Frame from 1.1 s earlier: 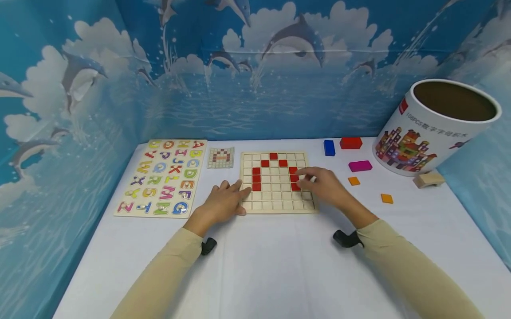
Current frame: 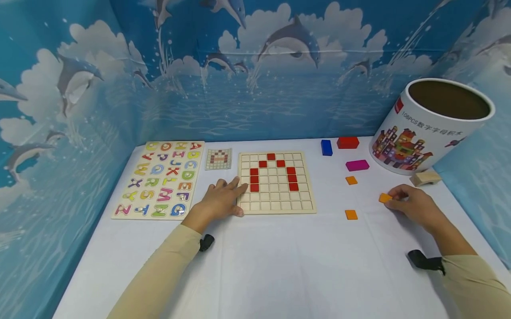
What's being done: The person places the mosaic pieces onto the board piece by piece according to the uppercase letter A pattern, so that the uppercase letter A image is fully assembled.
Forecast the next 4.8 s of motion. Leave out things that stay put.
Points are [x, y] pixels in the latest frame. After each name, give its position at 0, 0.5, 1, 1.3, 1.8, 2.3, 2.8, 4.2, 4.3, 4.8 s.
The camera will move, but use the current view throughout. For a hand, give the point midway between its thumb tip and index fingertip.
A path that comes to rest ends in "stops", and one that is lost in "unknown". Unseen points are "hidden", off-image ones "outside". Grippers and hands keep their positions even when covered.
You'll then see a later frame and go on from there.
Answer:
orange square mosaic tile: [385, 198] [385, 198] [383, 198] [384, 198] [326, 185] [271, 174] [264, 180] stops
orange square mosaic tile: [351, 180] [351, 180] [351, 180] [351, 180] [351, 180] [351, 180] [351, 180] [352, 179] [353, 177] [338, 164]
right hand: [394, 200] [399, 192] [392, 197] [390, 198] [358, 171] [279, 173] [274, 177] [359, 180] [358, 178] [344, 162]

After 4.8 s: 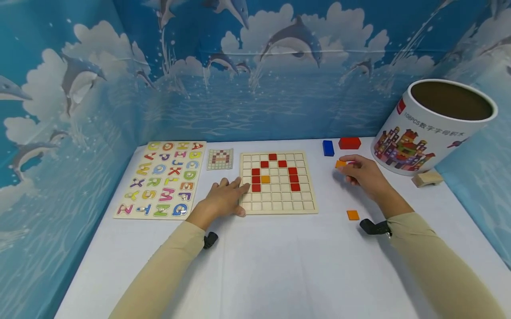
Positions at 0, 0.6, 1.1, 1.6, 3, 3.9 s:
orange square mosaic tile: [340, 164] [280, 175] [274, 179] stops
orange square mosaic tile: [353, 215] [353, 215] [353, 215] [353, 215] [351, 215] [341, 165]
right hand: [346, 163] [288, 174] [282, 179] [335, 176] [360, 217] [348, 165]

